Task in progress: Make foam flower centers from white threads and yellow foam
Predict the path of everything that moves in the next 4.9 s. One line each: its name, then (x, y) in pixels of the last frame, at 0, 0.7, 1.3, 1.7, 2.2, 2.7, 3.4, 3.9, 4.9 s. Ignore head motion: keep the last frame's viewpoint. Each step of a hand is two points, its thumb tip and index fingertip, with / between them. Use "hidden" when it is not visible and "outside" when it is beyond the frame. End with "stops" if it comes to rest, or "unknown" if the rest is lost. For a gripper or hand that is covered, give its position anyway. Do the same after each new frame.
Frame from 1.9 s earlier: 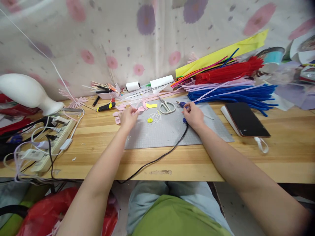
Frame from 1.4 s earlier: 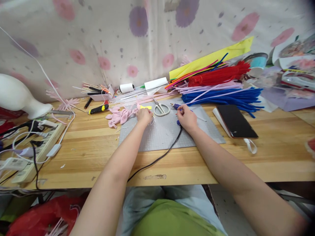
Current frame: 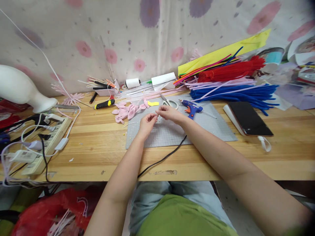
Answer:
white-handled scissors: (169, 102) (166, 104) (177, 109) (172, 117) (170, 118) (170, 119) (172, 118) stops
left hand: (159, 116)/(158, 116) (152, 116)/(149, 119) (154, 115)/(153, 116) (152, 113)/(151, 114) (152, 113)/(151, 114) (153, 114)/(152, 115) (154, 115)/(153, 116) stops
right hand: (154, 112)/(159, 114) (163, 107)/(165, 105) (176, 116)/(181, 113) (172, 123)/(176, 116) (170, 123)/(175, 119) (170, 123)/(176, 120) (172, 121)/(177, 120) stops

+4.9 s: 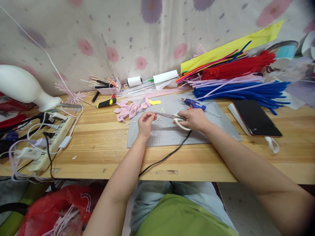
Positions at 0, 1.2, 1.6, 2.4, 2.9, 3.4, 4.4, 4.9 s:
white-handled scissors: (175, 118) (176, 118) (175, 118) (175, 118) (177, 116) (179, 113) stops
right hand: (174, 122)/(181, 120) (176, 122)/(181, 119) (175, 123)/(181, 120) (175, 123)/(181, 120) (176, 120)/(182, 119) (178, 115)/(185, 116) stops

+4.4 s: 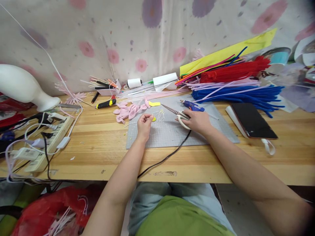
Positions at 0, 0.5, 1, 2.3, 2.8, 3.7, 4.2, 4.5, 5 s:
white-handled scissors: (178, 115) (178, 114) (180, 114) (183, 114) (192, 110) (160, 99) (161, 97) (166, 98) (166, 98)
right hand: (177, 118)/(184, 118) (177, 118)/(184, 118) (177, 119)/(184, 118) (178, 118)/(185, 117) (182, 114)/(188, 114) (167, 101)/(167, 99) (165, 98)/(164, 95) (154, 106)/(152, 101) (156, 101)/(154, 99)

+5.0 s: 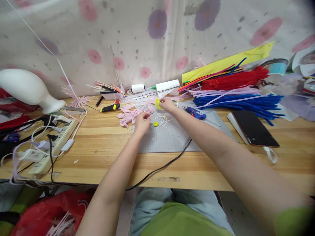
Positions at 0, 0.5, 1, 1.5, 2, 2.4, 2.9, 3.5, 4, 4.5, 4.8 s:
white-handled scissors: (172, 104) (172, 104) (172, 104) (172, 104) (172, 104) (172, 104) (165, 104) (170, 101) (166, 120) (162, 123) (159, 124)
small yellow foam sheet: (158, 104) (152, 116) (155, 125) (156, 121) (156, 121) (154, 119) (152, 118) (149, 118) (149, 120) (145, 122) (143, 124)
left hand: (149, 117)/(151, 115) (156, 116)/(157, 115) (156, 122)/(159, 121) (159, 121)/(157, 119) (156, 123)/(156, 121) (152, 120)/(153, 119) (152, 116)/(150, 118) (148, 115)/(146, 116) (147, 116)/(145, 118) (144, 118)/(143, 119) (142, 119)/(141, 120)
right hand: (160, 106)/(157, 104) (158, 119)/(159, 116) (157, 119)/(156, 119) (158, 119)/(159, 114) (157, 117)/(157, 113) (155, 115)/(155, 113) (168, 104)/(166, 103) (171, 107)/(172, 102) (162, 125)/(169, 125) (157, 128)/(165, 126) (156, 129)/(164, 127)

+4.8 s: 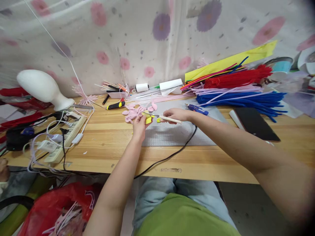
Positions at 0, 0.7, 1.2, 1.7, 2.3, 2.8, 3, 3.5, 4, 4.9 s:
left hand: (147, 114)/(145, 116) (150, 120)/(146, 118) (150, 120)/(146, 115) (151, 121)/(147, 115) (149, 119)/(145, 116) (148, 121)/(144, 116) (149, 122)/(144, 114) (150, 121)/(144, 112) (150, 122)/(144, 112) (154, 120)/(149, 109)
right hand: (159, 123)/(167, 122) (164, 126)/(170, 124) (165, 125)/(172, 124) (157, 121)/(161, 118) (164, 128)/(168, 122) (163, 125)/(168, 121) (165, 126)/(168, 120) (167, 125)/(170, 119) (161, 120)/(166, 117) (154, 118)/(155, 116)

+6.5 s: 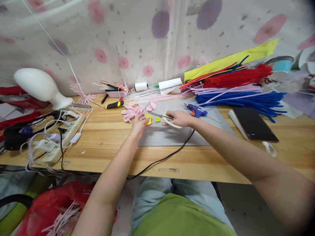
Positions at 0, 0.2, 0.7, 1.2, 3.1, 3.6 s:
white-handled scissors: (165, 118) (165, 119) (164, 119) (165, 121) (167, 99) (168, 99)
small yellow foam sheet: (149, 121) (148, 120) (147, 121) (146, 123) hidden (153, 99)
left hand: (151, 118)/(145, 114) (151, 118)/(145, 114) (150, 119)/(143, 114) (148, 122)/(139, 108) (159, 94)/(154, 91) (142, 94)/(141, 91)
right hand: (163, 124)/(168, 120) (161, 125)/(167, 122) (162, 124)/(168, 121) (164, 127)/(169, 121) (170, 101)/(169, 99) (172, 106)/(171, 104)

